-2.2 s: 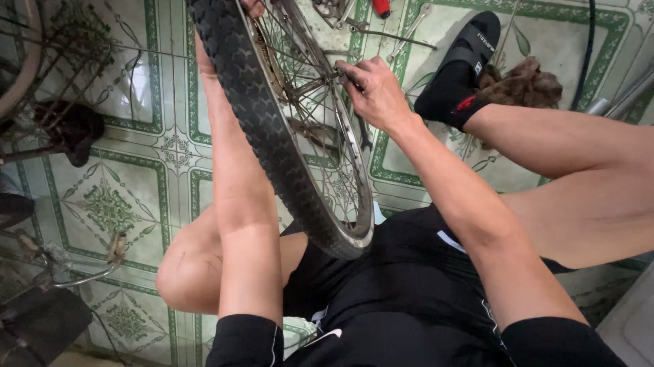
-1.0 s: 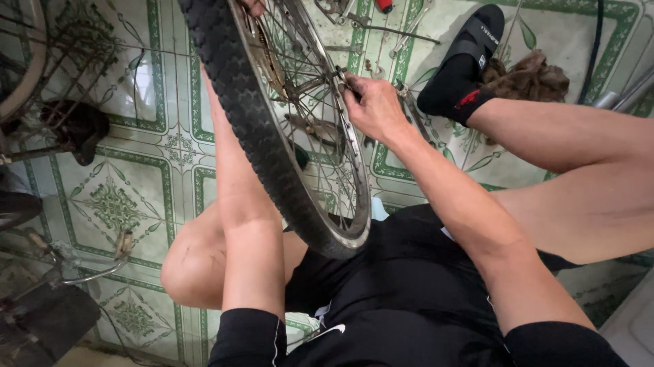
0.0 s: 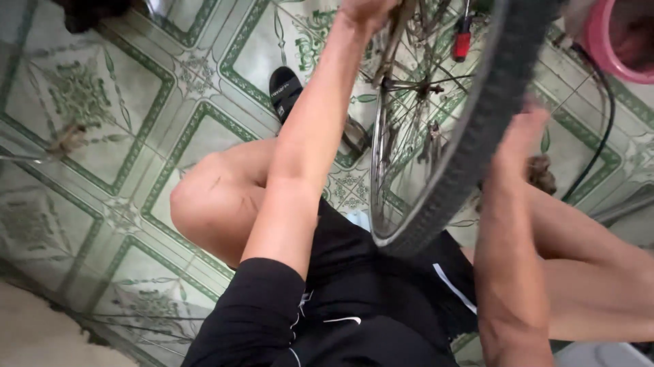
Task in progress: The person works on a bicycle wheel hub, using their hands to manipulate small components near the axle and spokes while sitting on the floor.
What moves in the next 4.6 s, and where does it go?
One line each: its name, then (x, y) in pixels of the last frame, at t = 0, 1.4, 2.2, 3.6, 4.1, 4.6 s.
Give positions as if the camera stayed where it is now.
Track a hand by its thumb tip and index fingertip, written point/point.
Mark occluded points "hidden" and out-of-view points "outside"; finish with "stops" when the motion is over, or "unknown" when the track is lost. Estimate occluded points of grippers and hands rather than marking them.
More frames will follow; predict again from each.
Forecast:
bicycle wheel with black tire: (445, 97) (427, 85) (442, 89) (443, 97) (459, 103) (449, 104)
rusty locking pliers: (393, 41) (383, 49) (397, 57) hidden (406, 52) (396, 30)
left hand: outside/(399, 5) (442, 8)/(441, 16) (446, 8)/(444, 14) (445, 61)/(443, 36) (412, 32)/(421, 29) (405, 20)/outside
right hand: (543, 90)/(526, 79) (582, 59)/(571, 59) (606, 77)/(601, 74) (596, 84)/(603, 80) (543, 82)/(555, 74) outside

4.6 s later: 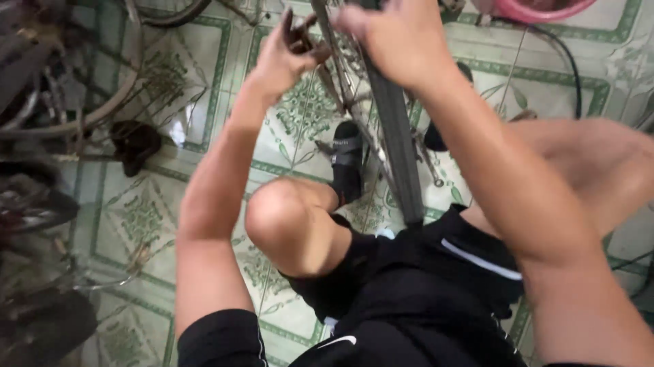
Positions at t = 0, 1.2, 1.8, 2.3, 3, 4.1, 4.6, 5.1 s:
bicycle wheel with black tire: (380, 102) (345, 106) (344, 117) (340, 108) (304, 142) (323, 123) stops
rusty locking pliers: (322, 66) (291, 60) (305, 81) (305, 83) hidden (299, 89) (302, 87) (309, 82)
small steel wrench: (427, 158) (427, 158) (427, 158) hidden hidden (378, 122) stops
left hand: (321, 57)/(296, 6) (288, 44)/(297, 29) (303, 61)/(307, 45) (302, 60)/(303, 47) (263, 73)/(263, 49) (266, 59)/(282, 41) (273, 43)/(288, 46) (285, 66)/(292, 55)
right hand: (333, 14)/(348, 1) (309, 36)/(319, 12) (298, 67)/(310, 40) (294, 63)/(305, 46) (260, 77)/(276, 29) (385, 125)/(377, 109) (378, 123)/(370, 109) (374, 125)/(373, 115)

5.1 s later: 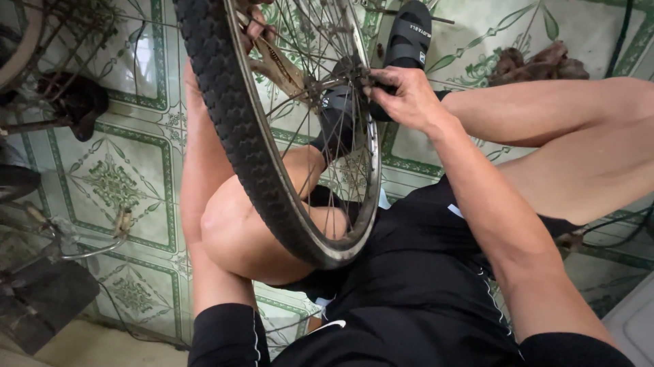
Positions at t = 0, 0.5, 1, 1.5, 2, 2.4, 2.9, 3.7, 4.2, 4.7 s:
small steel wrench: (380, 84) (379, 85) (380, 93) (379, 101) (378, 143) (385, 144) (376, 73) (374, 77) (374, 86) (371, 92)
left hand: (232, 40)/(239, 21) (235, 38)/(241, 20) (229, 41)/(241, 24) (228, 38)/(243, 23) (231, 29)/(252, 15) (233, 20)/(256, 8) (190, 25)/outside (197, 24)/outside (195, 20)/outside (206, 21)/outside
right hand: (370, 91)/(369, 75) (372, 90)/(372, 73) (374, 96)/(375, 76) (371, 102)/(372, 84) (362, 101)/(356, 103) (370, 119)/(370, 113) (376, 82)/(364, 62) (373, 81)/(364, 65) (373, 88)/(362, 71) (368, 97)/(367, 85)

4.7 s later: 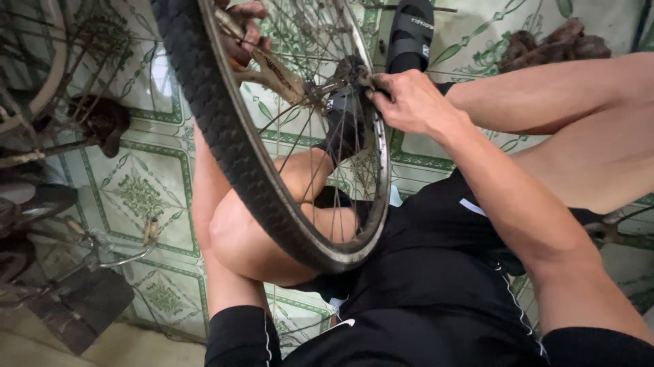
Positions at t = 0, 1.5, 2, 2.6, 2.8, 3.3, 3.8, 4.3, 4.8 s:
bicycle wheel with black tire: (301, 112) (305, 110) (305, 107) (303, 108) (306, 103) (306, 108) (314, 104) (308, 109) (310, 110)
rusty locking pliers: (266, 69) (264, 66) (264, 62) (264, 62) (267, 58) (268, 62) (278, 56) (270, 64) (272, 64)
small steel wrench: (376, 90) (380, 74) (380, 80) (380, 85) (383, 93) (385, 118) (393, 121) (401, 124) (411, 115)
left hand: (208, 35)/outside (198, 38)/outside (197, 37)/outside (200, 36)/outside (201, 31)/outside (203, 29)/outside (209, 34)/outside (215, 33)/outside (222, 24)/outside
right hand: (373, 95)/(371, 83) (383, 81)/(370, 61) (375, 85)/(366, 65) (373, 87)/(369, 75) (374, 91)/(375, 79) (372, 96)/(377, 85) (376, 99)/(377, 91) (388, 104)/(388, 96) (398, 97)/(398, 91)

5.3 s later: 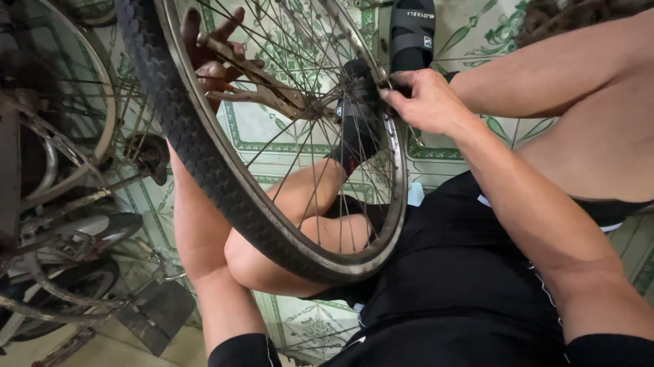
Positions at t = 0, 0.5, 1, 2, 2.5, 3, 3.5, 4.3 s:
rusty locking pliers: (257, 85) (262, 84) (257, 85) (262, 84) (271, 80) (271, 83) stops
small steel wrench: (402, 110) (403, 109) (392, 85) (380, 77) (381, 79) (378, 85) (380, 87) (389, 120)
left hand: (209, 55)/(211, 8) (216, 54)/(211, 9) (221, 54)/(211, 11) (208, 57)/(215, 46) (221, 32)/(228, 30) (220, 32)/(231, 35) (220, 40)/(224, 48) (224, 55)/(223, 50)
right hand: (386, 94)/(388, 84) (390, 93)/(389, 86) (384, 90)/(385, 72) (374, 85)/(364, 69) (369, 85)/(361, 71) (368, 89)/(366, 78) (368, 91)/(365, 77) (363, 100)/(367, 100)

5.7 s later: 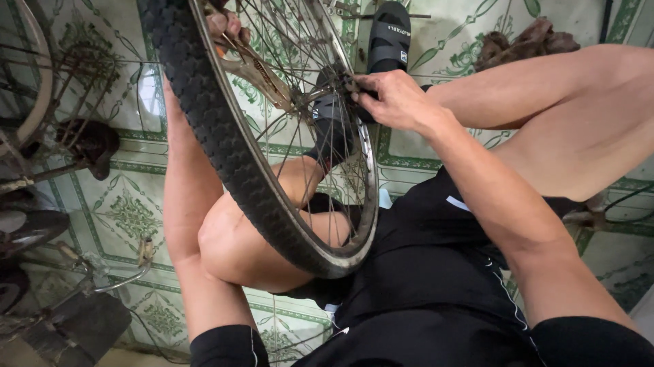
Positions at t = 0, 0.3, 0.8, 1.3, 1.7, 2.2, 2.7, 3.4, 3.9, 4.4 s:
small steel wrench: (364, 92) (362, 94) (366, 127) (369, 138) (375, 108) (364, 98) (365, 99) (365, 101) (373, 130) (372, 127)
left hand: (189, 53)/(205, 40) (201, 40)/(203, 45) (205, 46)/(207, 39) (205, 28)/outside (205, 32)/outside (198, 36)/outside (198, 31)/outside (199, 41)/outside stops
right hand: (358, 97)/(352, 81) (357, 98)/(355, 87) (352, 105)/(352, 97) (347, 107)/(347, 116) (366, 106)/(364, 89) (366, 104)/(352, 83) (357, 105)/(353, 86) (360, 106)/(356, 91) (356, 107)/(360, 108) (361, 116)/(367, 120)

